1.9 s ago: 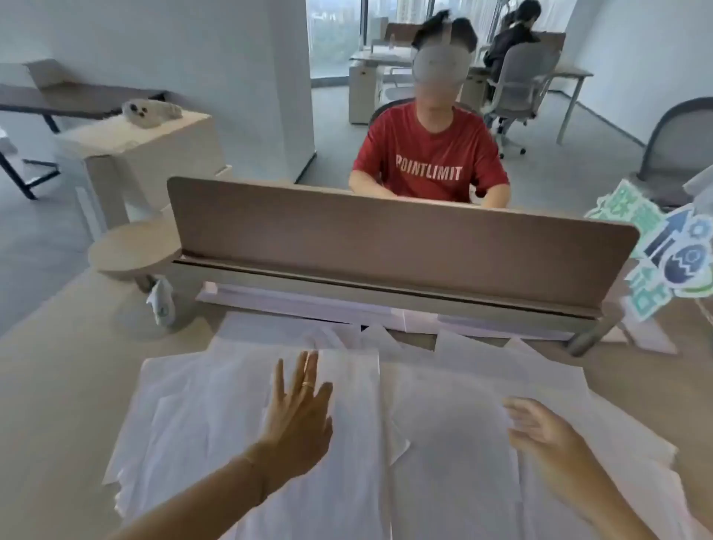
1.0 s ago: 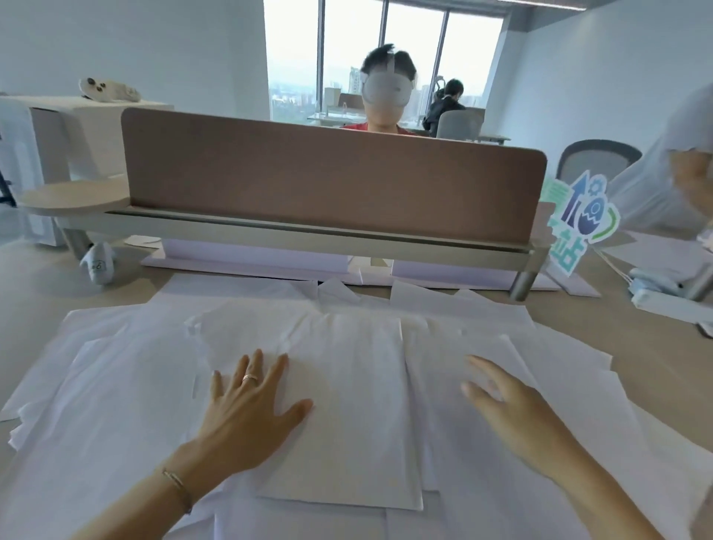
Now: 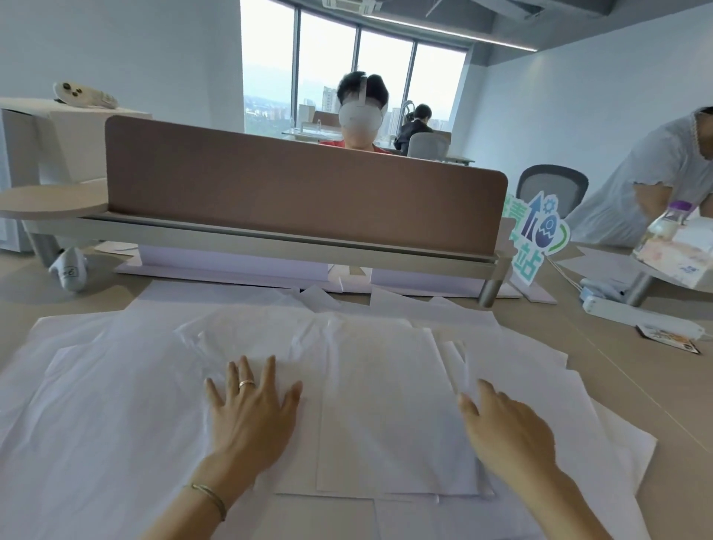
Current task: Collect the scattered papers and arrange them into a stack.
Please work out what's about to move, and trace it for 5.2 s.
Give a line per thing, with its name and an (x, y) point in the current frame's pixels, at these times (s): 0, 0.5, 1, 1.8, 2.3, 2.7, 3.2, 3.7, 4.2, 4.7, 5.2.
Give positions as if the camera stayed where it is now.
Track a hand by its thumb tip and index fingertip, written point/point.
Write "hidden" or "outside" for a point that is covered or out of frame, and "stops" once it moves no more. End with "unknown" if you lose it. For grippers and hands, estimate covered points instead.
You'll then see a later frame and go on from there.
stack of white papers: (379, 403) (369, 411) (376, 421) (396, 426) (392, 435) (386, 425) (353, 404) (502, 367) (471, 258) (448, 293) (448, 300)
left hand: (295, 382)/(271, 352) (331, 401)/(304, 351) (341, 412)/(321, 357) (330, 399)/(311, 357) (326, 399)/(327, 358) (274, 375)/(262, 342) (244, 355)/(249, 328) (346, 361)/(341, 329) (412, 298)/(408, 262) (397, 296)/(396, 264) (383, 250)/(378, 197)
right hand: (463, 389)/(473, 391) (462, 400)/(477, 378) (445, 399)/(457, 370) (443, 385)/(434, 383) (430, 405)/(429, 398) (430, 406)/(424, 396) (399, 400)/(389, 384) (548, 363)/(550, 355) (509, 305)/(521, 280) (495, 316)/(492, 273) (508, 289)/(522, 236)

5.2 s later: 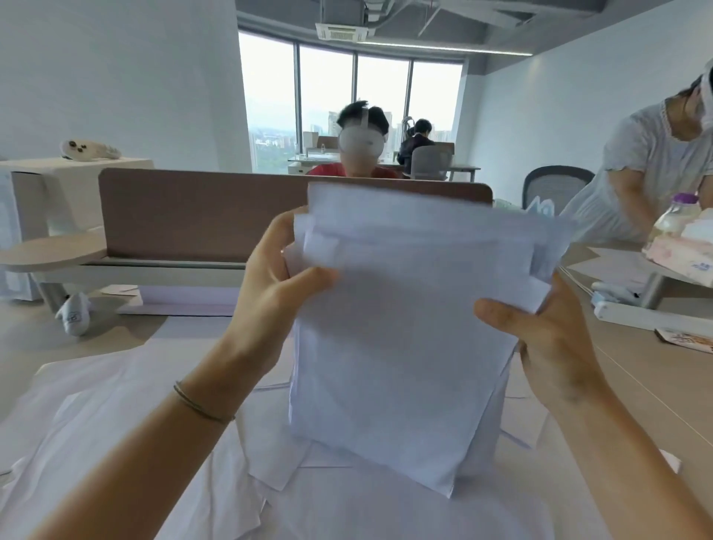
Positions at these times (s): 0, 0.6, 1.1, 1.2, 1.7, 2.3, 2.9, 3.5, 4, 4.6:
stack of white papers: (407, 328) (392, 348) (390, 350) (392, 347) (363, 371) (309, 426) (315, 438) (309, 442) (316, 440) (328, 449)
loose white paper sheets: hidden hidden hidden hidden hidden (495, 500) (495, 500) (495, 500) (495, 500) (519, 510)
left hand: (337, 283)/(330, 229) (317, 313)/(323, 279) (314, 378)/(329, 356) (321, 382)/(340, 357) (308, 380)/(316, 359) (257, 439)/(269, 414) (267, 435)/(273, 408) (269, 415)/(273, 409) (259, 439)/(266, 413) (275, 445)/(286, 424)
right hand: (470, 312)/(485, 255) (487, 355)/(486, 329) (468, 402)/(462, 391) (457, 412)/(449, 383) (454, 384)/(439, 377) (468, 416)/(487, 393) (512, 402)/(513, 408) (337, 417)/(336, 437) (485, 408)/(501, 371) (513, 430)/(532, 381)

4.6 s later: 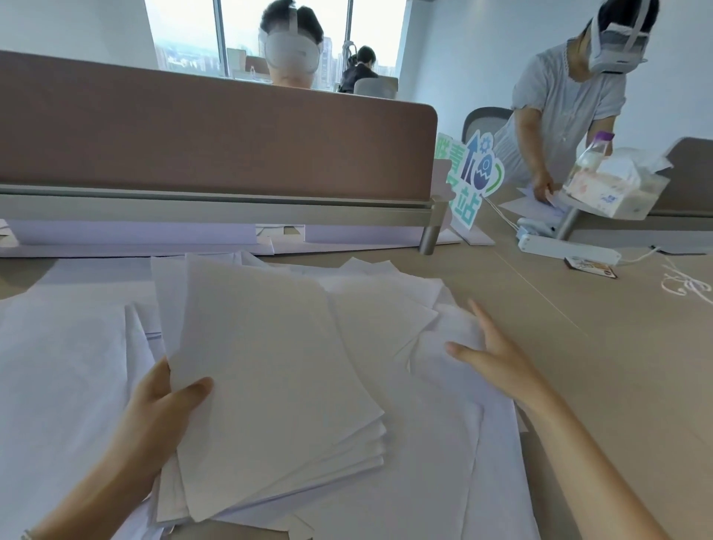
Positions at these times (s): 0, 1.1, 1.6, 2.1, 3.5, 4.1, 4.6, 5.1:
stack of white papers: (267, 384) (300, 398) (250, 407) (307, 409) (295, 421) (301, 409) (299, 238) (297, 259)
loose white paper sheets: (457, 412) hidden hidden (273, 432) (177, 365) (275, 415) hidden hidden
left hand: (206, 386)/(217, 364) (236, 393)/(244, 368) (230, 392)/(241, 378) (185, 346)/(221, 337) (198, 365)/(234, 360) (232, 399)/(239, 382) (238, 269)/(228, 234) (223, 155)/(177, 110)

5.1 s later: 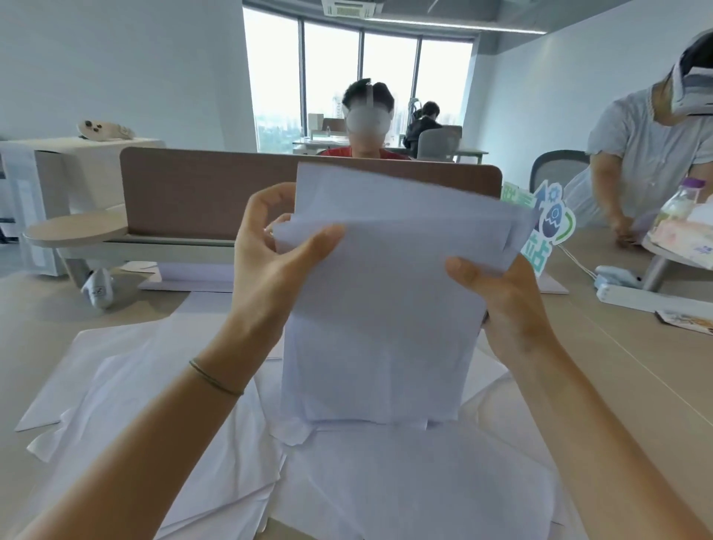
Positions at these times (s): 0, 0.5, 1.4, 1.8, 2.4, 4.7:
stack of white papers: (384, 306) (383, 314) (377, 316) (334, 372) (307, 396) (321, 412)
left hand: (340, 232)/(308, 200) (318, 284)/(293, 216) (314, 340)/(327, 312) (291, 368)/(295, 346) (263, 397)/(269, 371) (267, 404)/(285, 393)
right hand: (444, 271)/(447, 241) (429, 308)/(441, 259) (430, 356)/(426, 322) (444, 367)/(431, 356) (473, 429)/(490, 431) (453, 364)/(448, 356)

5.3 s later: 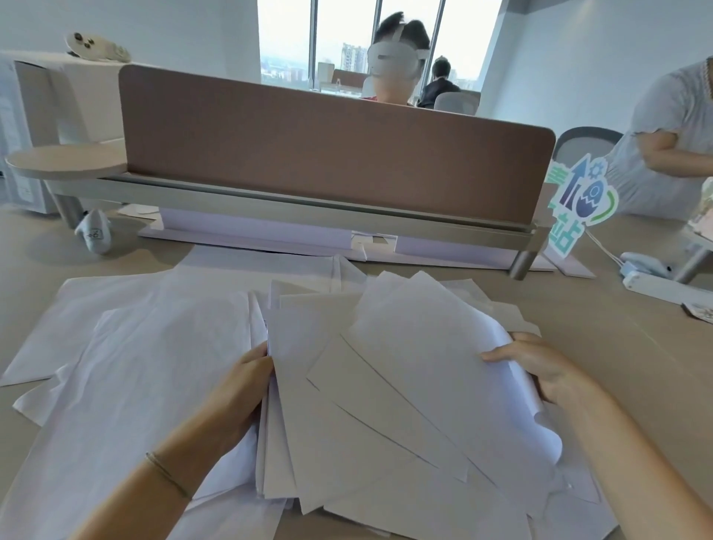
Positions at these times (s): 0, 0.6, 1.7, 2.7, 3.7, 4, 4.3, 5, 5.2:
stack of white papers: (345, 395) (348, 399) (339, 400) (342, 398) (346, 389) (356, 388) (355, 391) (354, 385) (352, 383)
left hand: (283, 366)/(305, 359) (286, 371)/(306, 356) (289, 378)/(311, 356) (289, 378)/(309, 353) (284, 350)/(306, 353) (306, 383)/(309, 348) (303, 385)/(306, 358) (294, 371)/(297, 362) (292, 378)/(299, 359)
right hand: (483, 367)/(480, 355) (495, 361)/(508, 356) (473, 318)/(456, 326) (380, 386)/(377, 332) (365, 436)/(350, 395) (466, 370)/(470, 328) (462, 379)/(469, 327) (408, 306)/(391, 290) (419, 262)/(412, 257)

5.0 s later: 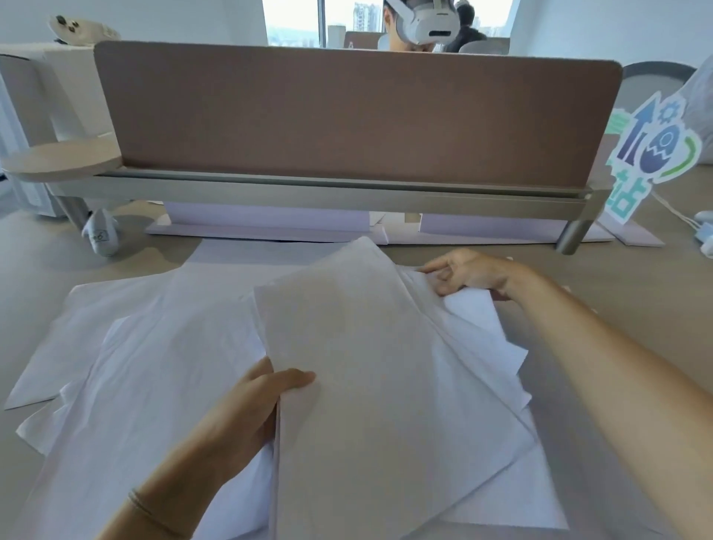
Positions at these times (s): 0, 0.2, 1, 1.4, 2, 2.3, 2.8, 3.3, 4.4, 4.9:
stack of white papers: (379, 395) (377, 391) (391, 407) (414, 276) (445, 246) (429, 273) (422, 274) (404, 360) (423, 263) (427, 242)
white paper sheet: hidden hidden hidden (551, 198) (540, 22) (467, 84) (528, 116) (479, 194) hidden hidden
left hand: (309, 382)/(313, 370) (308, 390)/(315, 366) (345, 396)/(338, 362) (353, 306)/(355, 277) (389, 200)/(384, 150) (367, 267)/(372, 217) (370, 234)/(371, 226) (354, 307)/(348, 296) (364, 223)/(364, 187) (340, 172)/(349, 117)
right hand: (438, 296)/(417, 277) (449, 244)/(440, 239) (481, 355)/(460, 318) (525, 297)/(504, 270) (545, 229)/(552, 182) (607, 198)/(606, 186) (640, 176)/(632, 179) (593, 159)/(577, 165) (490, 236)/(501, 212) (527, 195)/(542, 145)

